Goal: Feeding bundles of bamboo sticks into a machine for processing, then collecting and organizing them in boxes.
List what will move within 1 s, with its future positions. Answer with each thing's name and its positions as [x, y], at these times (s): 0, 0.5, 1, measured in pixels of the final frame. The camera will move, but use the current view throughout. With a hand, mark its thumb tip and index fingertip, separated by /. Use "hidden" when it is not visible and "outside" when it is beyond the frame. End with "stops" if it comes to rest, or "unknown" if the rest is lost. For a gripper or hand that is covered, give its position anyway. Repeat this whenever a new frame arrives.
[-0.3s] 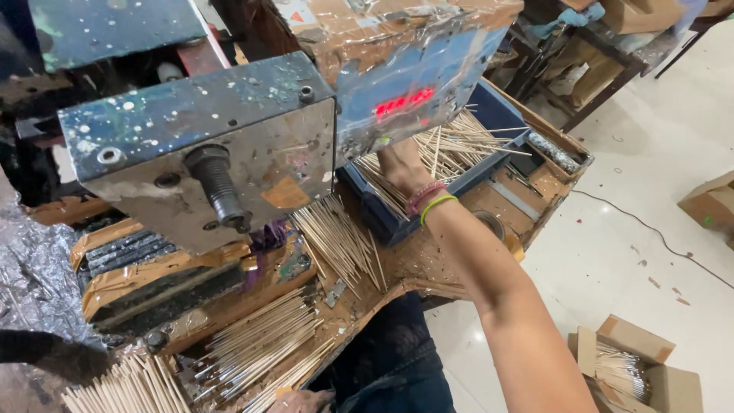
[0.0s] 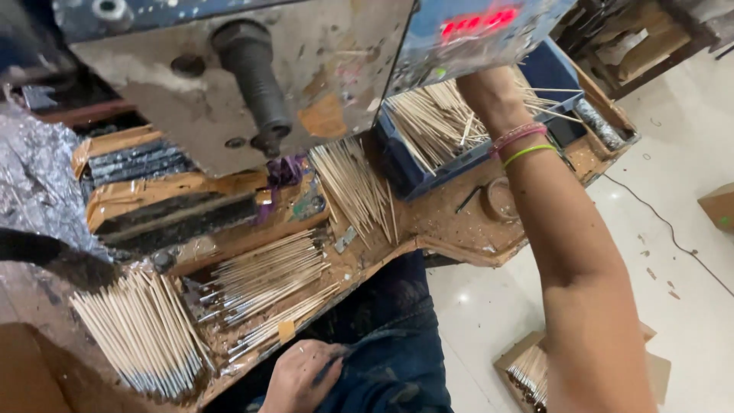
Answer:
right hand: [460, 61]/[455, 52] [380, 237]/[393, 229] [405, 216]/[406, 194]

